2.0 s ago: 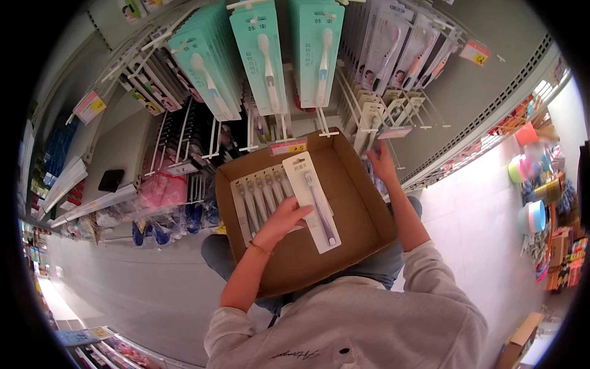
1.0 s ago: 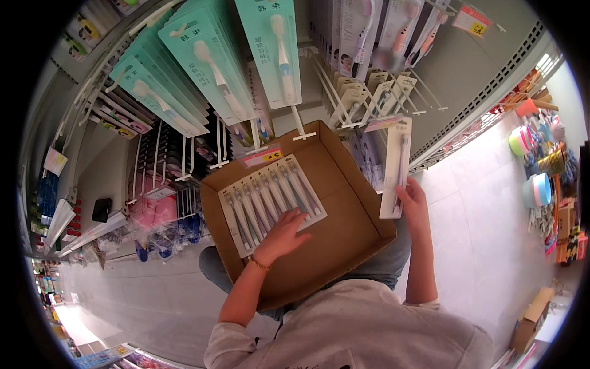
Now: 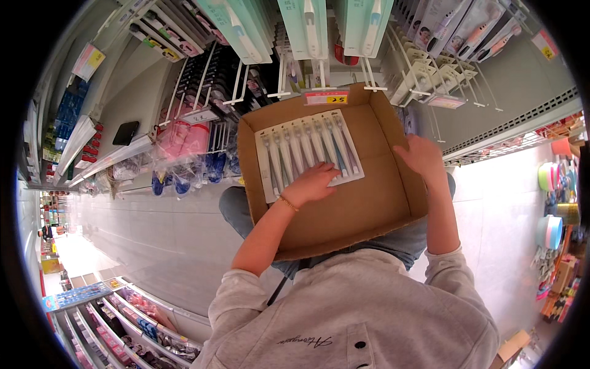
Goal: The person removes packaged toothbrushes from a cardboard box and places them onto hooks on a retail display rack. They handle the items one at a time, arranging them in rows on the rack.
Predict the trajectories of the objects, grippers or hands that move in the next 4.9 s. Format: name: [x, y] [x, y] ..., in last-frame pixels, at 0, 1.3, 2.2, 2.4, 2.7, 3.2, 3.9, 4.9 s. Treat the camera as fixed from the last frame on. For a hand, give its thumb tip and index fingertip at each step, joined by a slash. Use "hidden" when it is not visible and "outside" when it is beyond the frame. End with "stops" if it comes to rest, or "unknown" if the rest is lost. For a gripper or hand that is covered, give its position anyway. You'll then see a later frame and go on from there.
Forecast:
packaged purple toothbrush: [347, 144] [354, 138] [368, 136] [375, 134] [366, 135] [450, 148] [462, 116] [464, 93]
packaged blue toothbrush: [336, 148] [345, 145] [357, 142] [363, 140] [361, 154] [371, 169] [376, 167] [374, 157]
packaged gray toothbrush: [324, 149] [333, 152] [351, 151] [353, 149] [341, 165] [346, 178] [348, 175] [349, 166]
left hand: [332, 191]/[338, 173] [336, 195]/[350, 182] [339, 181]/[347, 163] [343, 168]/[340, 149] [341, 154]/[348, 148] [350, 165]/[356, 161] [350, 165]/[359, 159] [349, 164]/[357, 156]
right hand: [397, 147]/[411, 149] [347, 161]/[366, 141] [364, 151]/[373, 133] [369, 150]/[374, 134] [369, 167]/[370, 145] [446, 168]/[449, 156] [463, 126]/[465, 124] [373, 181]/[373, 171]

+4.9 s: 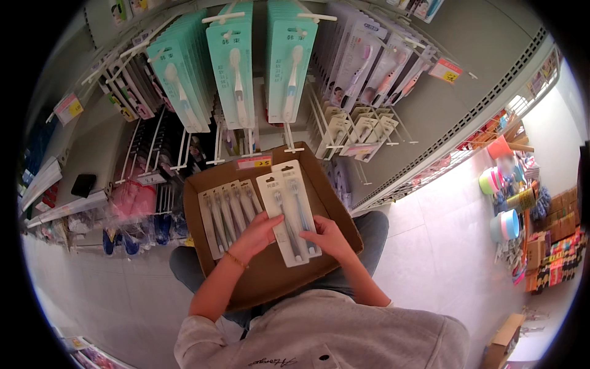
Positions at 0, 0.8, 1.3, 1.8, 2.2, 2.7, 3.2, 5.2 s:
packaged blue toothbrush: [301, 208] [347, 195] [359, 182] [342, 157] [343, 145] [335, 146] [335, 146] hidden
packaged gray toothbrush: [282, 220] [289, 228] [288, 226] [286, 228] [288, 226] [283, 220] [354, 200] hidden
left hand: [281, 217]/[289, 210] [287, 221]/[297, 215] [286, 218]/[297, 213] [284, 221]/[296, 215] [285, 219]/[295, 214] [279, 215]/[286, 209] [282, 220]/[291, 213] [267, 239]/[265, 227]
right hand: [305, 230]/[304, 221] [350, 208]/[349, 203] [364, 193]/[364, 196] [345, 171]/[347, 176] [343, 165]/[350, 159] [296, 238]/[297, 234] [352, 216]/[349, 209] [340, 210]/[343, 198]

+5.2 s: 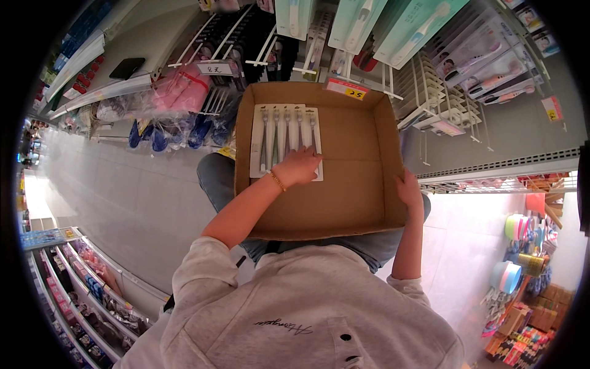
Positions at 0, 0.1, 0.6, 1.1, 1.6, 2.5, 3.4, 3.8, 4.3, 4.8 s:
packaged purple toothbrush: [313, 143] [316, 145] [317, 147] [329, 152] [332, 152] [333, 157] [346, 149] [410, 173] [457, 171] [448, 139]
packaged purple toothbrush: [301, 137] [301, 137] [306, 141] [319, 151] [322, 150] [323, 151] [336, 139] [354, 155] [361, 180] [360, 176]
packaged purple toothbrush: [289, 137] [289, 137] [295, 140] [305, 154] [309, 151] [309, 154] [320, 138] [339, 150] [347, 170] [345, 166]
left hand: [311, 175]/[313, 161] [309, 172]/[311, 159] [299, 172]/[300, 164] [305, 182]/[317, 174] [303, 170]/[315, 157] [306, 150]/[299, 134] [314, 134]/[316, 128] [326, 153]/[334, 146] [331, 176]/[338, 171] [333, 173]/[335, 169]
right hand: [394, 176]/[400, 165] [396, 180]/[401, 168] [359, 166]/[362, 150] [329, 161]/[335, 153] [324, 160]/[331, 153] [321, 161]/[321, 157] [339, 155]/[340, 148] [413, 175]/[416, 167] [457, 176]/[459, 173] [440, 148]/[451, 148]

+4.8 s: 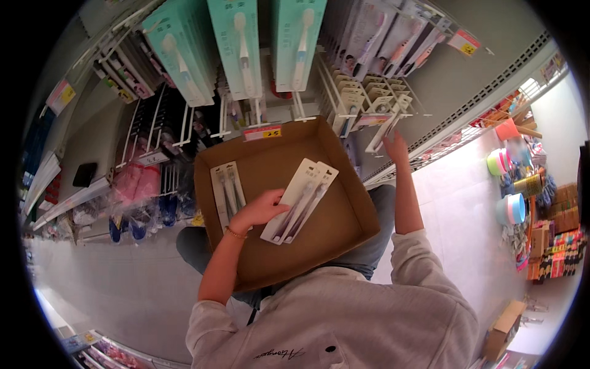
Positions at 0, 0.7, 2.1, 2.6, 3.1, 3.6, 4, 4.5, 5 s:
packaged purple toothbrush: [310, 203] [316, 190] [379, 155] [363, 145] [361, 124] hidden hidden hidden hidden
left hand: [289, 209]/[290, 204] [291, 199]/[297, 191] [288, 198]/[294, 189] [290, 198]/[295, 190] [288, 200]/[294, 190] [287, 200]/[292, 189] [285, 199]/[290, 189] stops
right hand: [384, 137]/[395, 131] [323, 204]/[321, 201] [388, 160]/[387, 156] [365, 145]/[366, 142] [369, 115]/[365, 111] [363, 115]/[362, 105] [368, 109]/[364, 101] [368, 110]/[362, 105] [371, 152]/[368, 147]

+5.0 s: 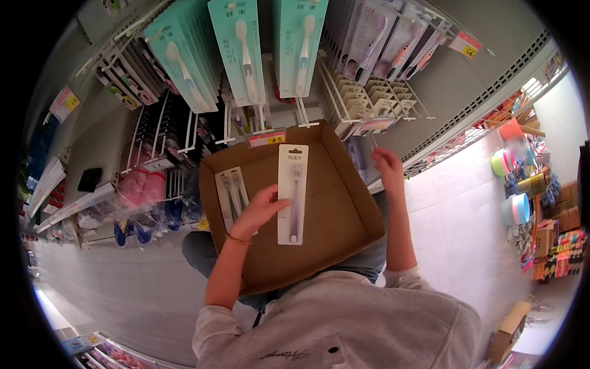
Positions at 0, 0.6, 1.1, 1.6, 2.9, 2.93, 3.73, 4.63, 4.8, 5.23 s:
packaged purple toothbrush: [292, 195] [337, 187] [385, 159] [388, 151] hidden hidden hidden hidden hidden hidden
packaged green toothbrush: [240, 196] [240, 196] [240, 196] [240, 196] [274, 189] [275, 189] [286, 180] [414, 157] [410, 148] [407, 134]
packaged gray toothbrush: [227, 203] [227, 203] [227, 203] [227, 203] [268, 204] [269, 205] [273, 191] [297, 204] [298, 204] [303, 204]
left hand: [289, 201]/[293, 191] [286, 188]/[296, 186] [295, 204]/[298, 211] [297, 209]/[301, 206] [282, 224]/[286, 204] [281, 222]/[284, 201] [263, 185]/[251, 173] [289, 208]/[294, 194] [289, 211]/[294, 195] [292, 209]/[297, 199]
right hand: [376, 155]/[372, 150] [334, 215]/[329, 208] [385, 176]/[380, 172] [393, 173]/[387, 173] [287, 205]/[295, 193] [287, 204]/[296, 194] [284, 202]/[283, 194] [415, 176]/[415, 170] [410, 166]/[410, 162] [399, 155]/[408, 148]

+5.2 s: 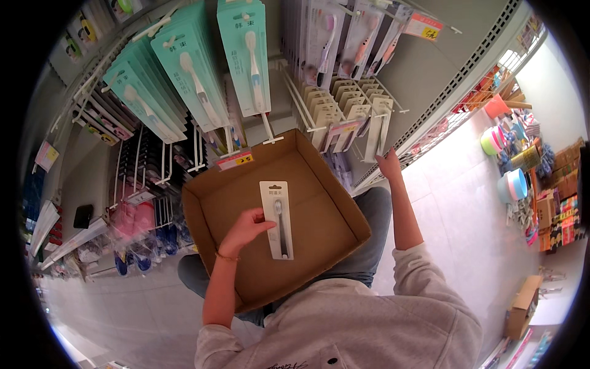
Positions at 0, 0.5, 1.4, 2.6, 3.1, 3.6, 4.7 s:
brown cardboard box: [275, 220] [275, 220] [275, 220] [266, 225] [272, 222] [266, 223] [265, 238]
packaged green toothbrush: [379, 130] [369, 122] hidden hidden hidden hidden hidden
packaged gray toothbrush: [277, 220] [291, 216] [359, 148] hidden hidden hidden hidden
left hand: [272, 225]/[276, 215] [285, 225]/[288, 215] [232, 246]/[225, 225] [205, 260]/[187, 247] [211, 257]/[194, 245] [204, 255]/[190, 242] [207, 270]/[193, 260]
right hand: [376, 152]/[384, 143] [305, 236]/[304, 224] [361, 160]/[372, 149] [350, 204]/[347, 191] [352, 209]/[347, 195] [347, 213]/[342, 200] [345, 224]/[343, 209]

